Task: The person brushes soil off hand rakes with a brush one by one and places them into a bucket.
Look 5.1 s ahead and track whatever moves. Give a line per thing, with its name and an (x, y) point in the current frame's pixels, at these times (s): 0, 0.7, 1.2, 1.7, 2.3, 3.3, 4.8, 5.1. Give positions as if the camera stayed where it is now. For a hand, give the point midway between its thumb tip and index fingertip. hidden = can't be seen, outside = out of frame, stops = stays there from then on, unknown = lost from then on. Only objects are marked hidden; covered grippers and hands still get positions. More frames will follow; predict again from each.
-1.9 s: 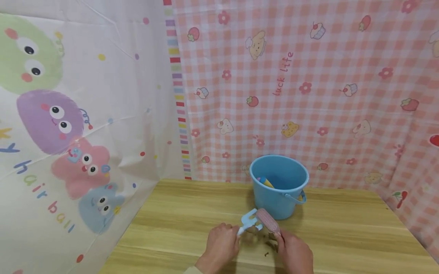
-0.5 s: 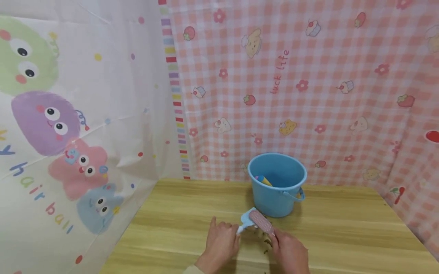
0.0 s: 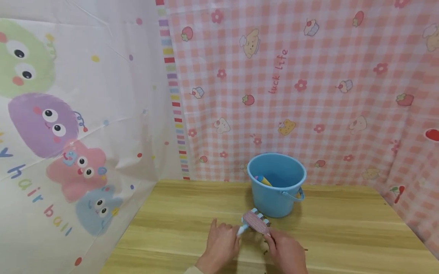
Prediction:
pink brush: (260, 227) (266, 224) (270, 223) (271, 225) (271, 225) (268, 225) (263, 227) (264, 227)

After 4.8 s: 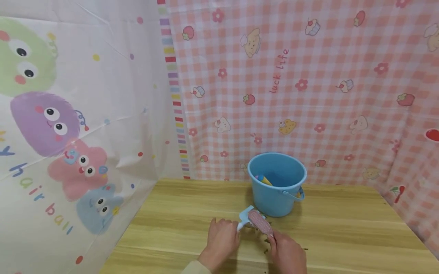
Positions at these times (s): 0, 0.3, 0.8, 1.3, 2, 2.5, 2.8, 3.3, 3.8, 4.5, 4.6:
pink brush: (263, 226) (265, 227) (271, 223) (265, 225) (260, 224) (264, 223) (265, 224) (267, 222) (272, 221) (270, 221) (264, 221)
right hand: (265, 232) (267, 231) (272, 229) (268, 232) (265, 228) (267, 229) (268, 229) (270, 228) (274, 226) (270, 227) (268, 228)

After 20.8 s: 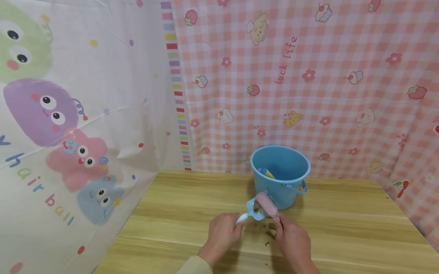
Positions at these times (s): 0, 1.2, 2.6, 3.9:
pink brush: (270, 208) (271, 207) (270, 212) (261, 216)
right hand: (271, 212) (272, 212) (273, 219) (263, 223)

